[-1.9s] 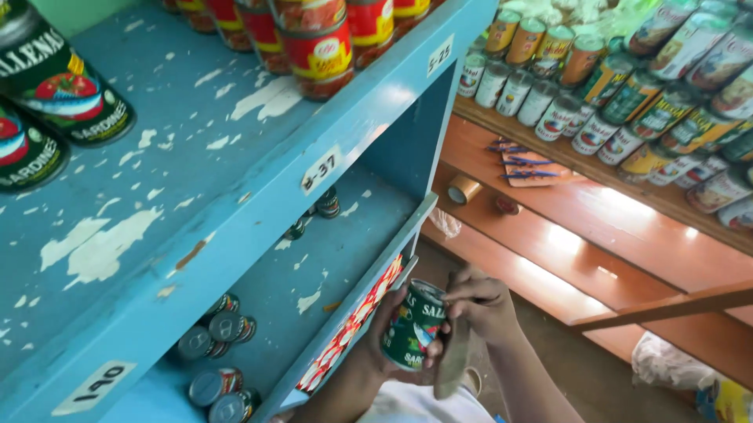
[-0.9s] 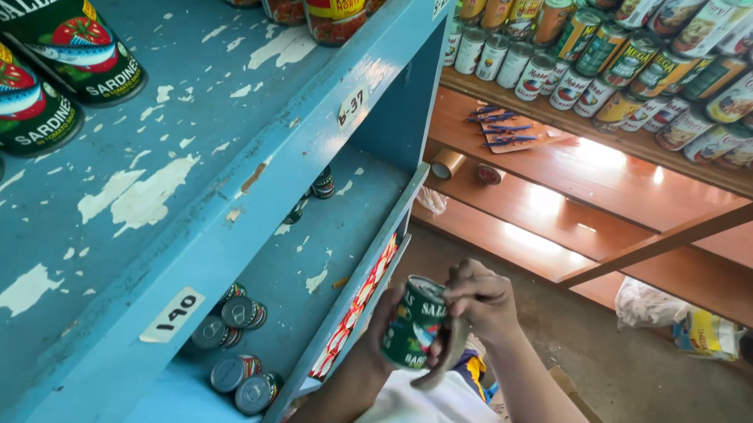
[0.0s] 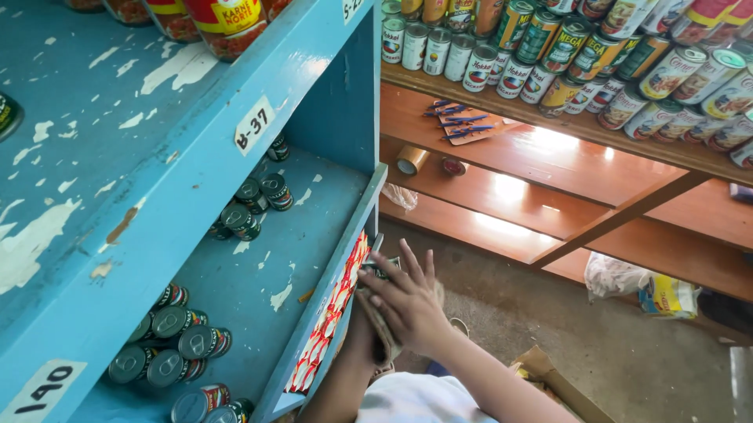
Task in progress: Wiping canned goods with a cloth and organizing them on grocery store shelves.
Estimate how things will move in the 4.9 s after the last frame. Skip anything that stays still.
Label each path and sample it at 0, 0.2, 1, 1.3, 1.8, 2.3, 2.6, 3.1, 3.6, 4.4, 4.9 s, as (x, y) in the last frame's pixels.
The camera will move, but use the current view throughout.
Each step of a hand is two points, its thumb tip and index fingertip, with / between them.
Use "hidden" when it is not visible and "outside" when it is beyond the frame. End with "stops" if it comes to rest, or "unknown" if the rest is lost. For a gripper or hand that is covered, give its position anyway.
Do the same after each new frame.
green Sallenas sardine can: (372, 282) (393, 286) (394, 278) (363, 272) (366, 274) (361, 271) (362, 281) (350, 272) (319, 279) (309, 277) (298, 305)
gray-brown wiping cloth: (381, 322) (412, 316) (407, 313) (376, 325) (368, 330) (363, 333) (379, 338) (373, 316) (340, 315) (332, 258) (339, 308)
left hand: (380, 264)/(404, 258) (384, 274)/(404, 265) (401, 283)/(391, 261) (367, 274)/(371, 254) (382, 271)/(360, 250) (356, 263)/(363, 249) (330, 269)/(345, 244) (321, 261)/(356, 253) (285, 269)/(323, 257) (283, 284)/(316, 255) (261, 318)/(287, 284)
right hand: (374, 300)/(361, 274) (414, 257)/(409, 228) (414, 242)/(396, 224) (384, 263)/(379, 234) (373, 294)/(384, 251) (375, 289)/(388, 244) (380, 275)/(382, 235) (371, 240)/(351, 215) (338, 277)/(327, 246) (346, 294)/(319, 282) (334, 295)/(312, 279)

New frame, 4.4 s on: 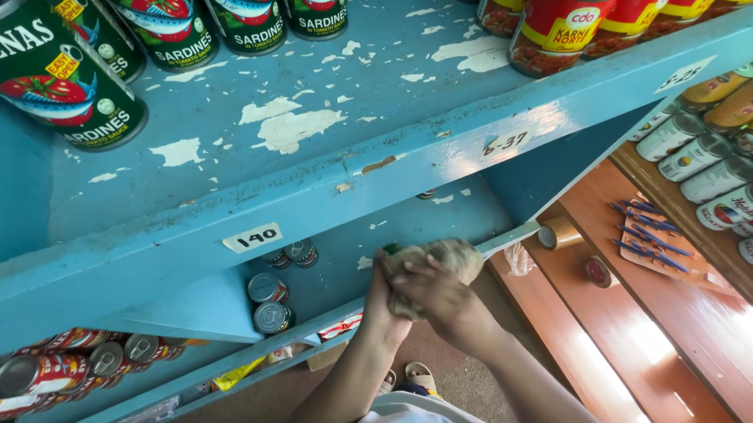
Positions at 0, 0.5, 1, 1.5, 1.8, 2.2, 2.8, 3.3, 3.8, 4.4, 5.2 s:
green Sallenas sardine can: (397, 266) (374, 281) (354, 281) (386, 286) (410, 289) (418, 302) (378, 310) (381, 333) (397, 349) (213, 28) (182, 30)
gray-brown wiping cloth: (433, 270) (406, 312) (393, 308) (420, 297) (422, 355) (462, 332) (455, 340) (437, 347) (420, 336) (428, 316) (406, 301)
left hand: (375, 255)/(414, 254) (345, 268)/(377, 258) (331, 276)/(334, 261) (373, 291)/(374, 255) (404, 311)/(394, 261) (414, 318)/(400, 282) (369, 319)/(361, 293) (381, 355)/(353, 318) (427, 367)/(363, 355) (229, 11)/outside (206, 19)/outside
right hand: (420, 306)/(410, 281) (410, 298)/(404, 273) (394, 291)/(389, 272) (419, 291)/(424, 276) (431, 299)/(427, 284) (462, 296)/(460, 271) (429, 313)/(421, 265) (424, 308)/(404, 278) (398, 299)/(387, 267) (412, 306)/(403, 286) (400, 304)/(392, 287)

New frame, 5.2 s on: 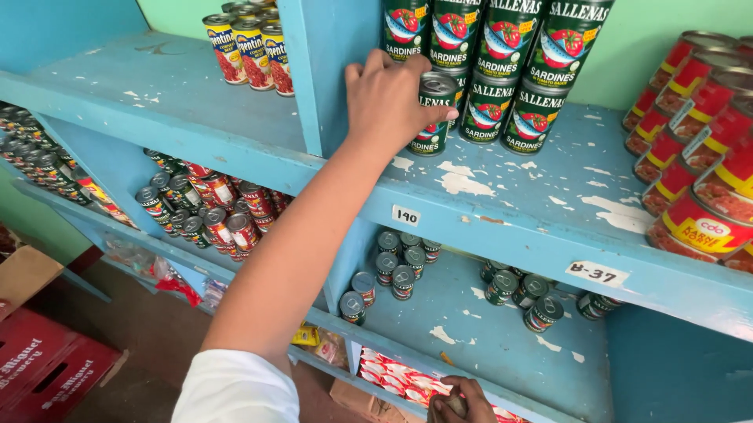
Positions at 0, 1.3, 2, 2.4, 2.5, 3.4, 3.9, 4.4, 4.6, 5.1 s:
green Sallenas sardine can: (432, 115) (444, 110) (416, 123) stops
gray-brown wiping cloth: (446, 408) (445, 411) (388, 383) (361, 347) (360, 351) (389, 337) (396, 340) (373, 341) (382, 339) (375, 347)
green Sallenas sardine can: (353, 308) (353, 308) (353, 308) (347, 299) (348, 302) (353, 305) (340, 299) (343, 295) (351, 297) (347, 308)
left hand: (447, 115)/(423, 68) (469, 118)/(442, 48) (307, 370)/(301, 353) (301, 365)/(299, 333) (313, 359)/(315, 332) (371, 331)/(382, 309) (365, 309)/(369, 298) (359, 319)/(371, 295) (363, 328)/(375, 300) (369, 343)/(376, 307)
right hand: (439, 404)/(444, 384) (440, 400)/(444, 383) (365, 338)/(375, 309) (351, 323)/(363, 291) (353, 326)/(365, 297) (391, 368)/(403, 340) (393, 357)/(399, 343) (375, 367)/(377, 336) (376, 364)/(382, 330) (375, 359)/(375, 338)

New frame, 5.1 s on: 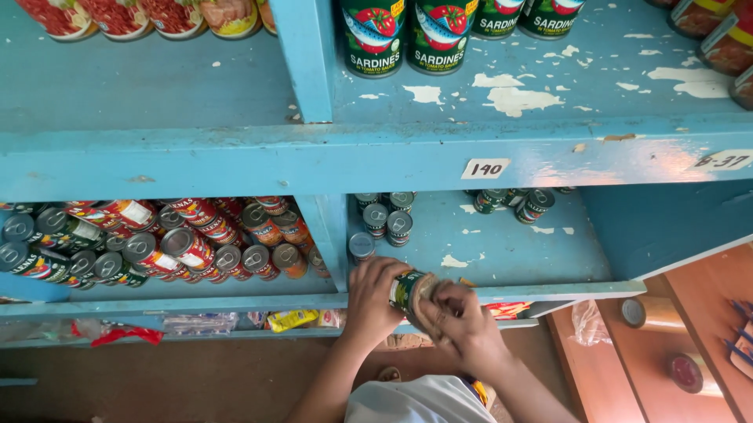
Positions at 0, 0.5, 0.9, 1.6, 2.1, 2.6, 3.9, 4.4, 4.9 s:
gray-brown wiping cloth: (427, 305) (425, 310) (430, 291) (432, 289) (425, 275) (419, 296) (412, 327) (407, 312) (411, 291)
green Sallenas sardine can: (406, 291) (404, 295) (404, 296) (405, 287) (404, 276) (393, 279) (383, 292) (385, 285) (391, 284)
left hand: (409, 302)/(408, 266) (410, 308)/(408, 271) (405, 306)/(401, 271) (407, 294)/(401, 261) (401, 280)/(398, 252) (397, 286)/(384, 256) (381, 297)/(374, 267) (382, 292)/(376, 261) (387, 293)/(385, 259)
right hand: (432, 317)/(424, 298) (437, 321)/(422, 292) (444, 307)/(431, 281) (444, 295)/(421, 267) (435, 307)/(417, 278) (433, 313)/(412, 285) (420, 322)/(407, 293) (424, 323)/(404, 293) (423, 323)/(397, 291)

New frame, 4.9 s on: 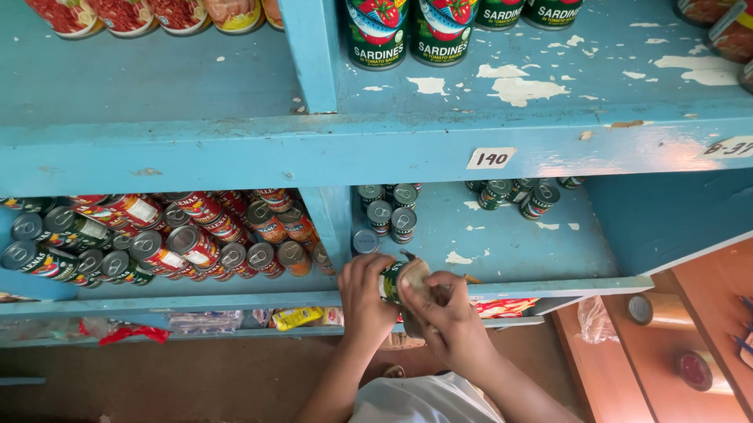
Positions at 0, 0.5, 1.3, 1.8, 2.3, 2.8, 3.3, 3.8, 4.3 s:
gray-brown wiping cloth: (416, 290) (430, 289) (434, 316) (433, 337) (435, 333) (422, 336) (414, 329) (416, 337) (416, 330)
green Sallenas sardine can: (397, 283) (406, 294) (400, 293) (402, 295) (405, 307) (402, 302) (397, 298) (397, 297) (391, 294)
left hand: (393, 293)/(391, 259) (421, 306)/(409, 272) (392, 297)/(393, 267) (397, 299)/(394, 269) (404, 300)/(397, 279) (408, 308)/(397, 278) (397, 304)/(389, 274) (394, 304)/(391, 273) (382, 304)/(382, 270)
right hand: (429, 323)/(403, 290) (434, 310)/(414, 289) (456, 322)/(431, 304) (459, 327)/(431, 305) (463, 336)/(433, 318) (438, 348)/(415, 326) (418, 345)/(407, 309) (431, 333)/(416, 290) (435, 332)/(414, 295)

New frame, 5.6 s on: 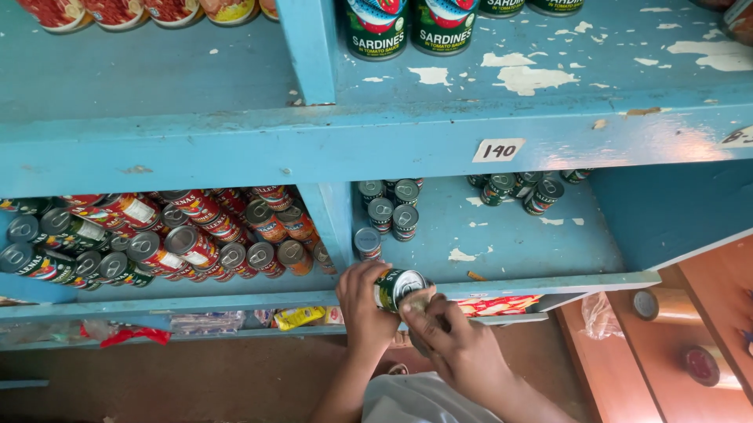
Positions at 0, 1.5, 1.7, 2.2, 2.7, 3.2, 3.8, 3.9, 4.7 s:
gray-brown wiping cloth: (421, 317) (420, 334) (428, 339) (434, 339) (431, 319) (423, 328) (436, 329) (446, 319) (473, 285)
left hand: (403, 299)/(391, 267) (391, 301)/(386, 269) (396, 301)/(388, 270) (398, 306)/(388, 272) (405, 304)/(393, 275) (400, 300)/(391, 272) (408, 304)/(392, 271) (413, 305)/(393, 270) (417, 310)/(399, 275)
right hand: (428, 341)/(409, 305) (447, 335)/(419, 294) (450, 331)/(421, 289) (449, 333)/(420, 299) (445, 318)/(422, 287) (443, 320)/(417, 287) (464, 319)/(439, 298) (474, 309)/(456, 284) (492, 292)/(494, 251)

